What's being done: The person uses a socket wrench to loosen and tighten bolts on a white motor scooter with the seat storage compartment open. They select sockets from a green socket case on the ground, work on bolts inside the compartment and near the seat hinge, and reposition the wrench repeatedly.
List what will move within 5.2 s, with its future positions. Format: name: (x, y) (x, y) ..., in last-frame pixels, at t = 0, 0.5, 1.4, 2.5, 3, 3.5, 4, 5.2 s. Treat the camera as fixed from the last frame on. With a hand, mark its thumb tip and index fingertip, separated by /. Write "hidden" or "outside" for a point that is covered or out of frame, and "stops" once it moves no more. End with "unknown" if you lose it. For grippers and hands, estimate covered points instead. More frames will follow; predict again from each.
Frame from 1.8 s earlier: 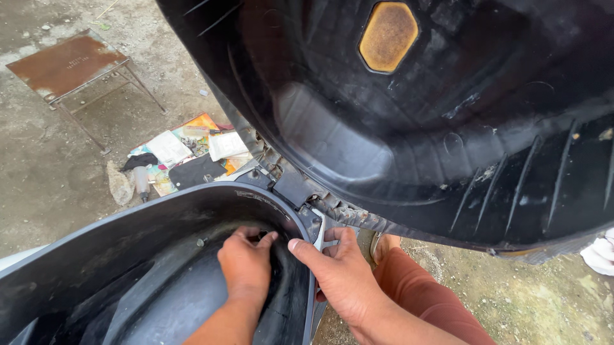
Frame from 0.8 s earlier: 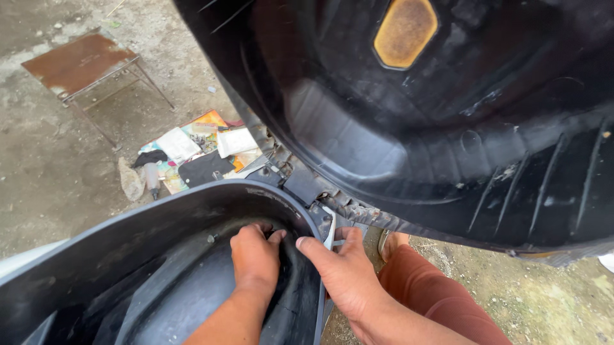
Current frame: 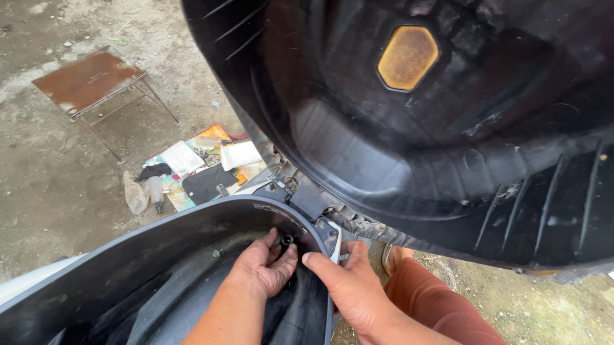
black deep socket: (286, 241) (290, 241) (289, 253) (277, 241) (271, 247) (274, 243) (272, 246) hidden
left hand: (274, 233)/(281, 240) (276, 229)/(292, 247) (301, 256)/(300, 264) (284, 248)/(274, 236) (288, 244)/(272, 239) (286, 243)/(270, 241) (282, 253)/(275, 237) (270, 240)/(263, 238)
right hand: (308, 252)/(330, 248) (310, 249)/(331, 248) (308, 253)/(329, 245) (302, 253)/(320, 273) (306, 252)/(316, 266) (316, 238)/(330, 253) (312, 243)/(328, 257) (320, 243)/(331, 257)

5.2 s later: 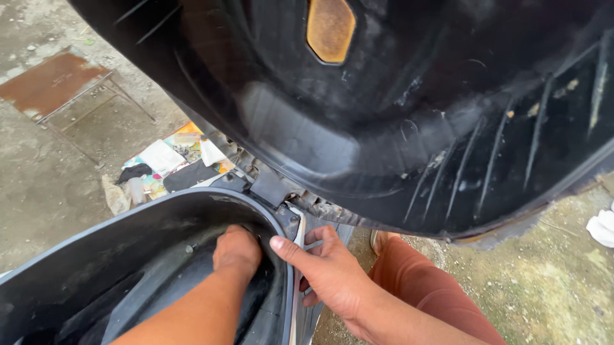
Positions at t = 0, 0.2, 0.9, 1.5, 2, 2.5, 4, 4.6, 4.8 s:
small silver bolt: hidden hidden hidden hidden hidden hidden (83, 333) (76, 344) outside
left hand: (248, 237)/(241, 236) (256, 235)/(251, 234) (243, 263)/(246, 249) outside/(193, 334) outside outside outside outside outside
right hand: (277, 239)/(299, 248) (276, 239)/(298, 248) (268, 270)/(297, 254) outside (199, 298)/(195, 271) (226, 253)/(229, 235) (77, 339)/(84, 322) outside/(89, 331) outside/(80, 336)

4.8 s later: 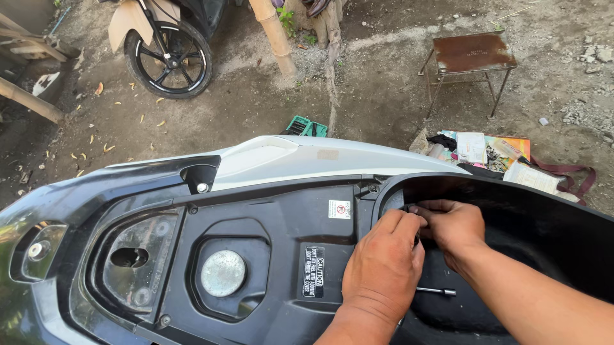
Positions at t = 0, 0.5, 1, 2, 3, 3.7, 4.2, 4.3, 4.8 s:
black deep socket: hidden hidden (441, 237) outside stops
chrome Y-shaped socket wrench: (420, 289) (420, 289) (420, 289) (430, 280) (506, 213) (534, 198) (571, 207) (528, 219) (478, 227)
small silver bolt: (408, 208) hidden hidden hidden hidden hidden hidden hidden (425, 217)
left hand: (419, 245)/(421, 225) (422, 246)/(424, 229) (444, 264)/(435, 242) (434, 265)/(441, 251) (456, 214)/(450, 205) (479, 199)/(473, 187) (575, 218)/(559, 198) (524, 208)/(514, 199) (461, 242)/(449, 225)
right hand: (415, 208)/(416, 206) (421, 212)/(431, 207) (453, 232)/(439, 242) (462, 271)/(458, 267) (547, 240)/(526, 227) (601, 199)/(581, 174) (581, 209)/(545, 196) (578, 207)/(534, 201) (484, 235)/(481, 228)

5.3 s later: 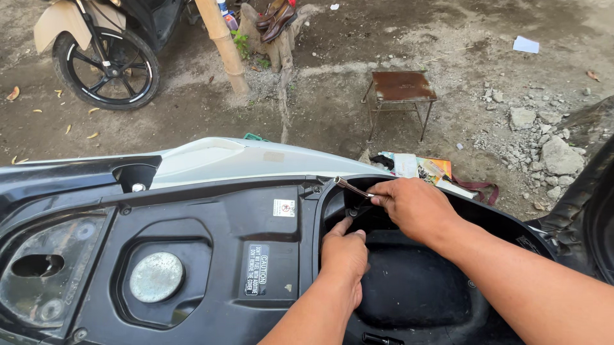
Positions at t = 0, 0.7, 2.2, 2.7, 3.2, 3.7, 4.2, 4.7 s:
black deep socket: (382, 340) (382, 340) (382, 340) (382, 340) (382, 340) (385, 338) (393, 292) (410, 198)
chrome Y-shaped socket wrench: (370, 197) (364, 198) (381, 246) (357, 259) (355, 261) (366, 263) (365, 261) (370, 282)
left hand: (362, 233)/(353, 218) (359, 231)/(356, 218) (371, 237)/(382, 243) (357, 254)/(361, 259) (353, 271)/(354, 264) (366, 274)/(356, 257) (354, 261)/(352, 256) (370, 309)/(335, 259)
right hand: (374, 199)/(371, 193) (371, 203)/(364, 196) (387, 238)/(394, 260) (350, 206)/(354, 214) (363, 206)/(367, 215) (379, 327)/(408, 327) (401, 301)/(398, 299) (425, 209)/(408, 198)

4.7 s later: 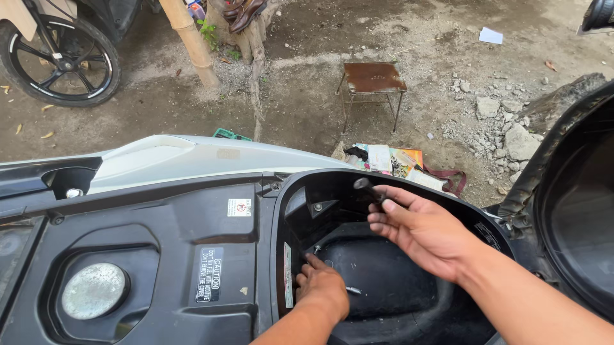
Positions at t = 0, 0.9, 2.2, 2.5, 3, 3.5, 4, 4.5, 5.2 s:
black deep socket: (370, 192) (321, 198) (312, 199) stops
left hand: (338, 304)/(304, 256) (316, 211)/(328, 210) (313, 215)/(319, 212) (314, 216)/(320, 213) (314, 209)/(324, 207) (311, 206)/(319, 203) (319, 206)/(323, 200) (315, 205)/(320, 199) (311, 205)/(320, 200)
right hand: (387, 202)/(371, 192) (328, 203)/(318, 186) (322, 204)/(313, 190) (315, 202)/(314, 188) (308, 202)/(318, 194) (316, 204)/(308, 184) (308, 200)/(318, 190) (306, 199)/(320, 193) (315, 202)/(314, 187)

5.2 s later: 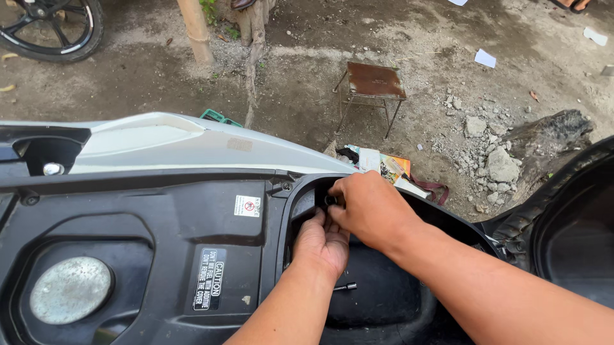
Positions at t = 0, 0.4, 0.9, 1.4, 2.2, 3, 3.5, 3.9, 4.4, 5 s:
left hand: (316, 208)/(326, 203) (320, 207)/(325, 198) (316, 204)/(325, 200) (326, 206)/(341, 203) (325, 201)/(340, 204) (326, 208)/(341, 203) (327, 205)/(335, 206) stops
right hand: (334, 209)/(332, 192) (324, 204)/(345, 209) (342, 201)/(332, 187) (331, 204)/(346, 195) (340, 209)/(335, 190) (333, 206)/(344, 200) (334, 206)/(328, 193) (337, 207)/(327, 190) (337, 211)/(332, 194) (335, 209)/(334, 195)

